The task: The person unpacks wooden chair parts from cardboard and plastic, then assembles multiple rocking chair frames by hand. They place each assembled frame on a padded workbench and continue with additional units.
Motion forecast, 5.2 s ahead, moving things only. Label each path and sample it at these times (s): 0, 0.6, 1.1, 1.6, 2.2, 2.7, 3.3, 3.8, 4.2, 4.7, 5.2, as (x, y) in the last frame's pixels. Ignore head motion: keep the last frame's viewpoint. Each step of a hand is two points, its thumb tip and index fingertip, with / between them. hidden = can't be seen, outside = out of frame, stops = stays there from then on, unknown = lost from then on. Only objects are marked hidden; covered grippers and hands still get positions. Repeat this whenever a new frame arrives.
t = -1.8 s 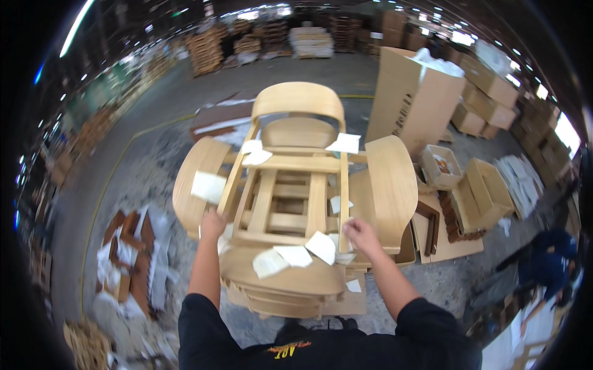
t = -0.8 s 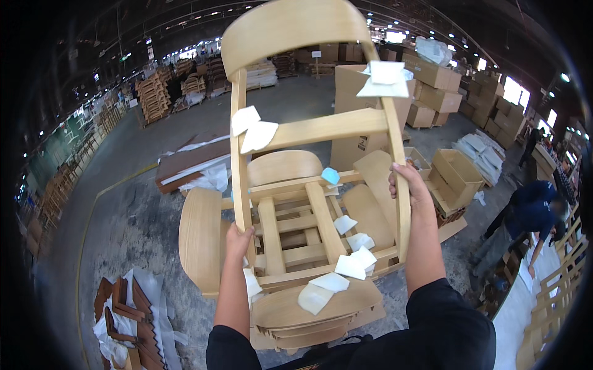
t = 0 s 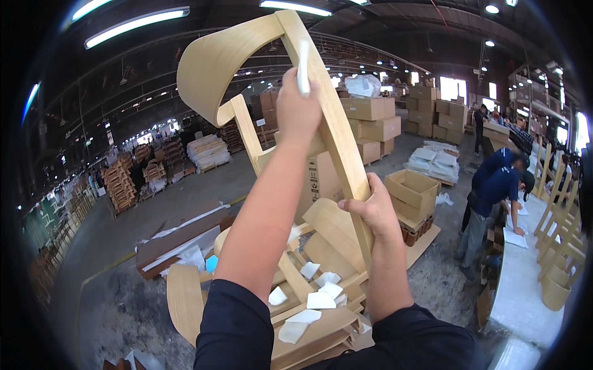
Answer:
light wooden chair back frame: (320, 139) (396, 122) (557, 149) (546, 196) (559, 274) (528, 303) (522, 294) (519, 296) (520, 309) (527, 315) (528, 354)
left hand: (314, 80)/(287, 69) (394, 144)/(387, 142) (523, 220)/(520, 192) (515, 233)/(530, 229) (531, 241)/(536, 255) (518, 278)/(519, 278) (519, 279)/(514, 282) (517, 284)/(513, 285) (518, 291)/(516, 290) (524, 295)/(519, 294) (527, 335)/(521, 332)
right hand: (344, 204)/(356, 181) (382, 211)/(405, 188) (534, 230)/(536, 215) (566, 211)/(554, 208) (554, 312)/(547, 307) unknown

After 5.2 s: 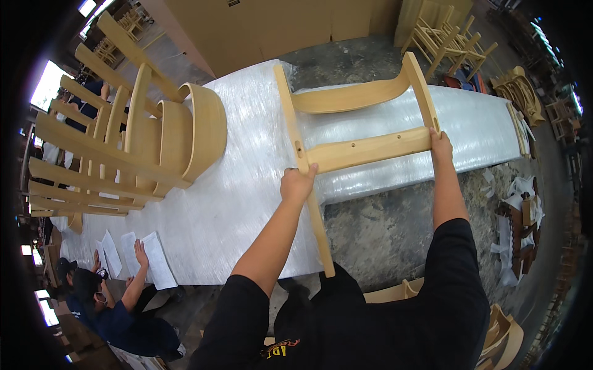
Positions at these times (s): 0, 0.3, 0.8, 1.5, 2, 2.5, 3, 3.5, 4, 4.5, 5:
cream foam pad: hidden hidden hidden hidden (487, 347) (487, 347) (487, 347) (487, 347) (479, 359) (471, 369) (465, 369)
white foam pad: hidden hidden hidden hidden (479, 360) (468, 357) (471, 369) hidden hidden hidden hidden
left hand: (316, 166)/(303, 176) (316, 160)/(298, 152) (320, 172)/(300, 157) (310, 224)/(294, 202) (329, 231)/(321, 216) (429, 262)/(421, 255) (482, 250)/(476, 250) (511, 265)/(507, 263) (491, 342)/(492, 344) (469, 362)/(470, 365) (461, 357)/(459, 359)
right hand: (430, 124)/(435, 134) (426, 121)/(432, 130) (421, 157)/(430, 161) (395, 227)/(399, 227) (464, 344)/(462, 344) (469, 355)/(464, 358) (466, 367)/outside outside (444, 368)/outside outside outside

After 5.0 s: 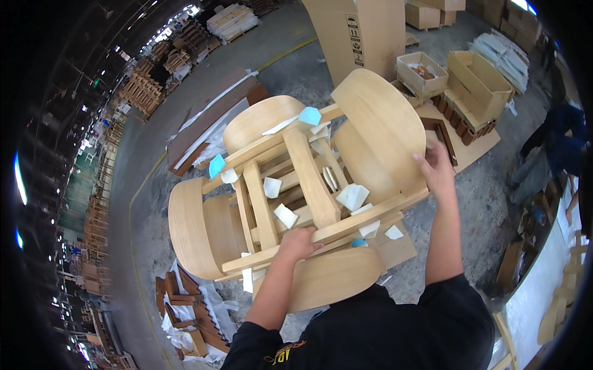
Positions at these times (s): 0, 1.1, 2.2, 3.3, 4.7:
light wooden chair back frame: (310, 178) (111, 219) (122, 308) (173, 223) hidden
blue foam pad: (309, 116) hidden (161, 22) (265, 233) (265, 233)
left hand: (322, 248)/(312, 237) (143, 350)/(163, 298) outside/(152, 343) outside/(150, 354) unknown

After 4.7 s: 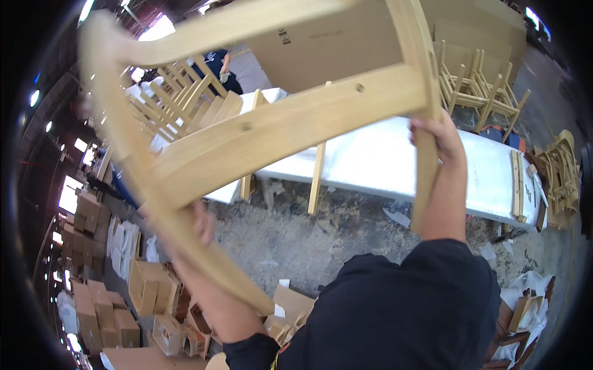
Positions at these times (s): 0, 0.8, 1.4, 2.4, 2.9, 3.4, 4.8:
light wooden chair back frame: (292, 125) (388, 163) (386, 149) hidden hidden hidden hidden
left hand: (155, 197)/(186, 188) (344, 168)/(334, 157) (347, 156)/(337, 159) (416, 289)/(413, 281) (428, 299)/(427, 295) (418, 293)/(416, 289) outside
right hand: (415, 123)/(413, 113) (432, 188)/(436, 188) (428, 176)/(438, 178) outside outside outside unknown

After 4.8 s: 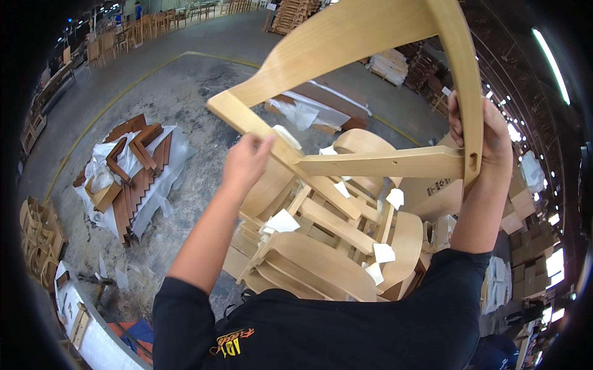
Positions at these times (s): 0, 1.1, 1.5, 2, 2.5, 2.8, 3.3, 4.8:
light wooden chair back frame: (380, 165) (84, 354) (92, 358) (123, 366) outside (122, 369) (121, 369) outside
long wooden jig stick: (80, 328) (80, 328) (80, 328) (80, 328) (80, 328) (80, 328) (80, 328) (72, 307)
left hand: (272, 145)/(265, 149) (71, 321)/(70, 305) outside outside outside outside outside (122, 332)/(125, 333)

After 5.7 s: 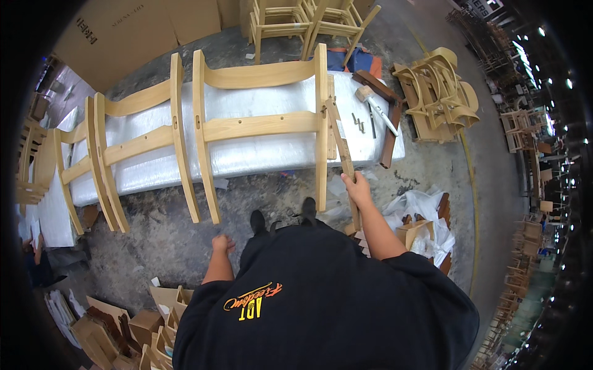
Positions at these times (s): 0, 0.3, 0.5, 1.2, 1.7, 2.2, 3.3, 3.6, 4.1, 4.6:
long wooden jig stick: (344, 157) (340, 158) (336, 159) (321, 159) (319, 164) (319, 163) (318, 148) (328, 169) (332, 161) (337, 150)
left hand: (226, 228)/(228, 229) (222, 230)/(226, 230) (222, 234)/(226, 233) (215, 249)/(217, 250) (229, 263)/(233, 263) (292, 222)/(290, 219) (336, 199)/(319, 189) (329, 207)/(310, 193) (215, 201)/(206, 203) (220, 196)/(215, 203)
right hand: (341, 174)/(348, 177) (336, 175)/(347, 178) (331, 177)/(342, 180) (315, 168)/(333, 162) (320, 158)/(335, 155) (318, 161)/(328, 153) (318, 161)/(337, 154) (328, 164)/(342, 156) (328, 159)/(338, 149) (333, 158)/(340, 152)

